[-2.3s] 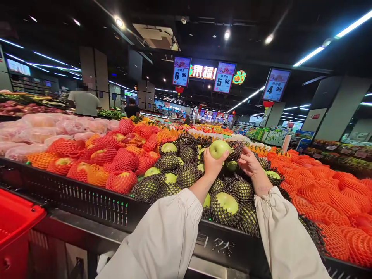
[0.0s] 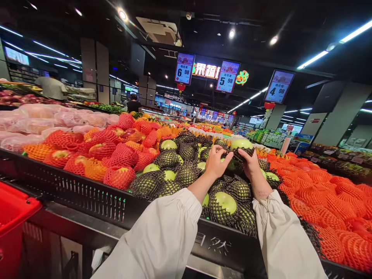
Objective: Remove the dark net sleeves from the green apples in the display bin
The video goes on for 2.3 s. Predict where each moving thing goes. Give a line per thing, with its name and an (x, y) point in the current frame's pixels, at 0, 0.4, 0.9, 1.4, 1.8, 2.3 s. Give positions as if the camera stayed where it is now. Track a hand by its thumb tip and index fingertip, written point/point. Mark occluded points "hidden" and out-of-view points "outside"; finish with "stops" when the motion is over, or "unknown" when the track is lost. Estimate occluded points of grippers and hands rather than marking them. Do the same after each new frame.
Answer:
green apple: (241, 148) (235, 152) (234, 154) (243, 148) (235, 151) (235, 151)
left hand: (231, 153)/(228, 156) (228, 151)/(228, 152) (227, 149)/(227, 153) (224, 153)/(226, 153) (219, 155)/(219, 148) (223, 147)/(230, 144)
right hand: (237, 150)/(243, 143) (238, 154)/(234, 153) (234, 156)/(234, 153) (254, 145)/(242, 147) (243, 150)/(236, 151) (230, 159)/(241, 145)

